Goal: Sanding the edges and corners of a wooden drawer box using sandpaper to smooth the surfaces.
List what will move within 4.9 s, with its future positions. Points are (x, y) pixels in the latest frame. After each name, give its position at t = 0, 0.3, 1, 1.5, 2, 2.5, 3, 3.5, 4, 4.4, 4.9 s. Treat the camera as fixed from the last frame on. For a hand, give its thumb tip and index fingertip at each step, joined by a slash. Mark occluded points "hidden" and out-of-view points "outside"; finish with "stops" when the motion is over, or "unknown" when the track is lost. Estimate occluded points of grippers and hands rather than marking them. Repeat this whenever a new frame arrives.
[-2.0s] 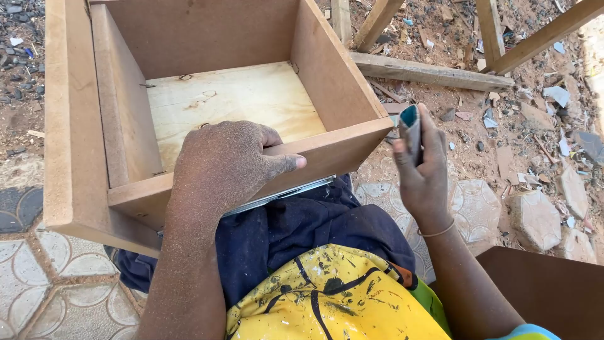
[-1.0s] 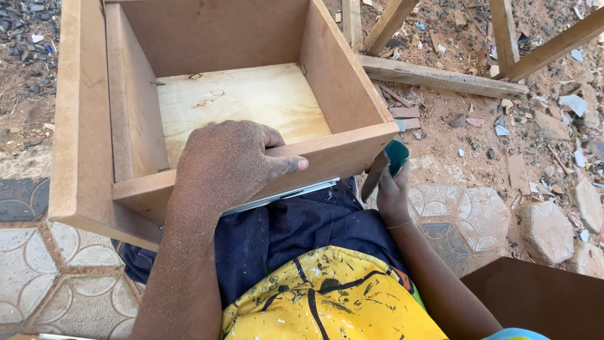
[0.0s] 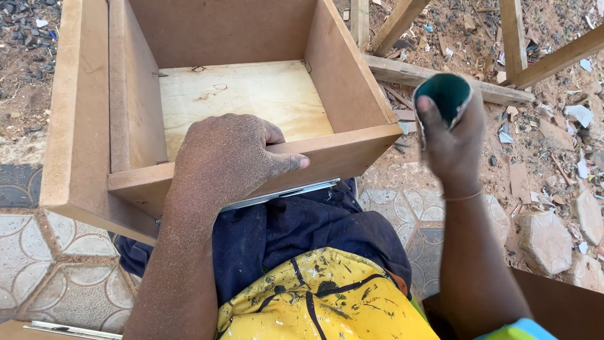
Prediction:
wooden drawer box with plywood bottom: (225, 100) (220, 103) (213, 101) (215, 104) (212, 101) (211, 103) (212, 101) (222, 96) (219, 99) stops
folded teal-backed sandpaper: (442, 102) (305, 148) (396, 110) (403, 111) (416, 128) (404, 136) (383, 149) (349, 163) (377, 149) (401, 152) (330, 143)
left hand: (305, 164)/(274, 152) (278, 96)/(271, 117) (304, 157)/(277, 136) (300, 165)/(280, 153) (297, 162)/(278, 157) (294, 171)/(280, 162) (294, 172)/(271, 168) (300, 168)/(272, 169) (301, 170)/(271, 169) (284, 104)/(269, 149) (276, 98)/(263, 124)
right hand: (417, 101)/(429, 97) (315, 145)/(300, 118) (376, 125)/(392, 98) (381, 122)/(401, 102) (401, 147)/(413, 107) (398, 154)/(394, 121) (396, 148)/(377, 136) (380, 164)/(344, 142) (410, 159)/(386, 137) (405, 158)/(410, 128) (325, 148)/(319, 130)

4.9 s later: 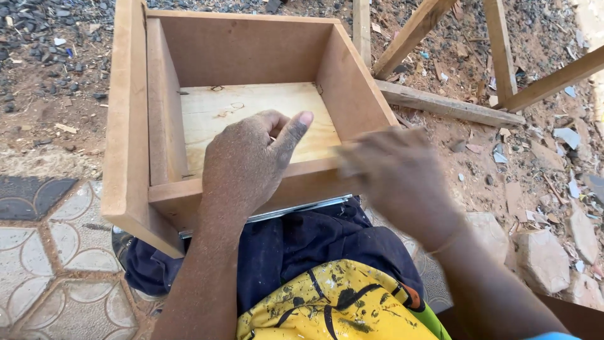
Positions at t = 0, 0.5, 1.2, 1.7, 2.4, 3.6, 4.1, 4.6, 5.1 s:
wooden drawer box with plywood bottom: (247, 119) (245, 120) (245, 121) (243, 119) (239, 119) (233, 124) stops
folded teal-backed sandpaper: (349, 161) (394, 159) (395, 156) (394, 157) (414, 145) (397, 152) (383, 164) (387, 161) (366, 170)
left hand: (305, 118)/(287, 142) (318, 146)/(294, 139) (323, 178)/(306, 159) (319, 176)/(302, 159) (314, 177)/(304, 162) (309, 186)/(296, 175) (309, 186)/(295, 180) (310, 185)/(300, 174) (308, 182)/(292, 174)
right hand: (345, 165)/(338, 147) (384, 184)/(390, 148) (389, 180)/(392, 141) (401, 180)/(392, 140) (398, 159)/(402, 130) (378, 159)/(376, 148) (364, 172)/(360, 157) (369, 158)/(363, 150) (360, 175)/(348, 148)

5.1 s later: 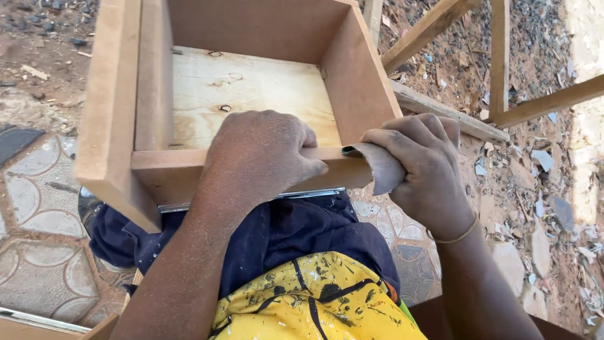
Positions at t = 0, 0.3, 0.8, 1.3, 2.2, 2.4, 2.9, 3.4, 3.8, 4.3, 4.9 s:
wooden drawer box with plywood bottom: (240, 96) (240, 97) (251, 91) (256, 92) (241, 89) (239, 91) (252, 95) (269, 104) (264, 104) (258, 101) (254, 96)
folded teal-backed sandpaper: (377, 165) (416, 153) (462, 158) (461, 154) (343, 144) (413, 137) (342, 143) (268, 144) (402, 134) (248, 132) (425, 127)
left hand: (317, 169)/(300, 158) (317, 173)/(302, 165) (312, 172)/(302, 160) (321, 177)/(306, 154) (320, 101)/(292, 96) (317, 94)/(290, 94) (278, 65)/(259, 51) (246, 66)/(257, 77) (288, 71)/(267, 55) (173, 75)/(187, 19) (316, 108)/(295, 94)
right hand: (369, 169)/(363, 140) (406, 150)/(408, 133) (453, 157)/(466, 154) (437, 155)/(467, 138) (340, 146)/(343, 119) (413, 141)/(421, 123) (336, 145)/(357, 116) (276, 147)/(274, 120) (402, 138)/(413, 117) (258, 136)/(258, 111) (412, 137)/(429, 117)

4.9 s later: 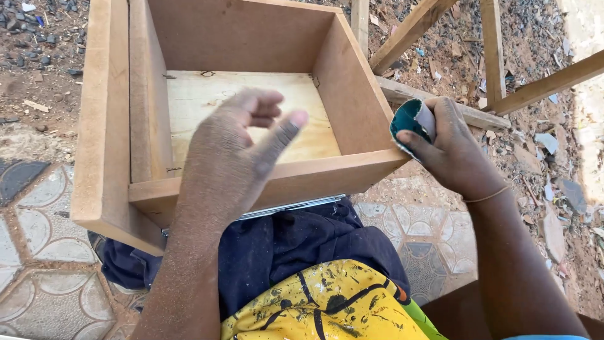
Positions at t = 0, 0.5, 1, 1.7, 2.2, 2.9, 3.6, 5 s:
wooden drawer box with plywood bottom: (236, 111) (229, 113) (223, 111) (224, 111) (218, 112) (218, 119) (225, 119) (249, 114)
folded teal-backed sandpaper: (412, 125) (409, 132) (354, 136) (337, 135) (415, 139) (346, 140) (331, 141) (419, 150)
left hand: (298, 118)/(278, 105) (306, 188)/(298, 163) (302, 185)/(288, 175) (302, 184)/(287, 176) (304, 179)/(287, 169) (302, 122)/(284, 127) (293, 125)/(266, 108) (350, 181)/(381, 149)
right hand: (400, 137)/(416, 114) (390, 160)/(407, 117) (337, 167)/(348, 123) (318, 170)/(333, 128) (393, 150)/(416, 126) (351, 139)/(340, 127) (342, 142)/(328, 133) (425, 130)/(413, 126)

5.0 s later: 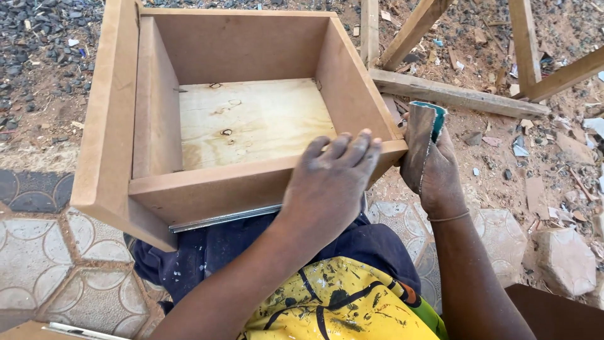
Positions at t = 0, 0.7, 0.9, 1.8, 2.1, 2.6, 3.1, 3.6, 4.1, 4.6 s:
wooden drawer box with plywood bottom: (243, 117) (236, 124) (234, 125) (218, 120) (216, 121) (220, 124) (221, 122) (220, 121) (218, 119) (215, 124)
folded teal-backed sandpaper: (422, 142) (365, 153) (242, 171) (340, 142) (329, 154) (380, 121) (385, 113) (386, 109) (379, 124) (351, 138)
left hand: (345, 176)/(375, 143) (222, 176)/(220, 172) (218, 162)/(210, 178) (249, 176)/(240, 154) (266, 165)/(249, 173) (261, 151)/(235, 164) (259, 152)/(233, 158) (257, 151)/(236, 154) (256, 152)/(236, 152) (248, 146)/(238, 144)
right hand: (424, 121)/(414, 117) (338, 176)/(359, 122) (248, 189)/(232, 136) (346, 145)/(344, 131) (338, 193)/(329, 132) (386, 131)/(391, 106) (386, 107)/(396, 78) (378, 136)/(394, 79) (406, 172)/(417, 170) (367, 185)/(391, 180)

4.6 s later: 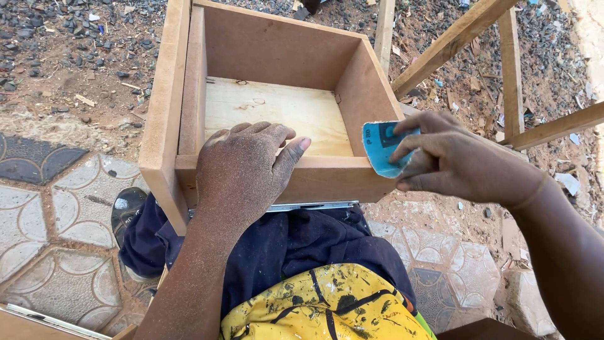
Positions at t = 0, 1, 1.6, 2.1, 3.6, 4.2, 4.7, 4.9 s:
wooden drawer box with plywood bottom: (270, 113) (264, 117) (274, 117) (276, 124) (276, 124) (287, 118) (295, 120) (291, 113)
folded teal-backed sandpaper: (391, 147) (317, 147) (368, 139) (245, 146) (205, 153) (391, 161) (488, 140) (468, 156)
left hand: (300, 139)/(285, 137) (300, 127)/(277, 110) (284, 108)/(273, 103) (229, 46)/(234, 45) (242, 75)/(231, 75) (255, 135)/(242, 121) (355, 188)/(374, 150) (395, 184)/(410, 149)
right hand: (401, 193)/(423, 191) (328, 163)/(307, 154) (371, 174)/(359, 147) (253, 165)/(244, 159) (221, 179)/(214, 161) (392, 180)/(389, 155) (472, 148)/(484, 134) (462, 158)/(456, 155)

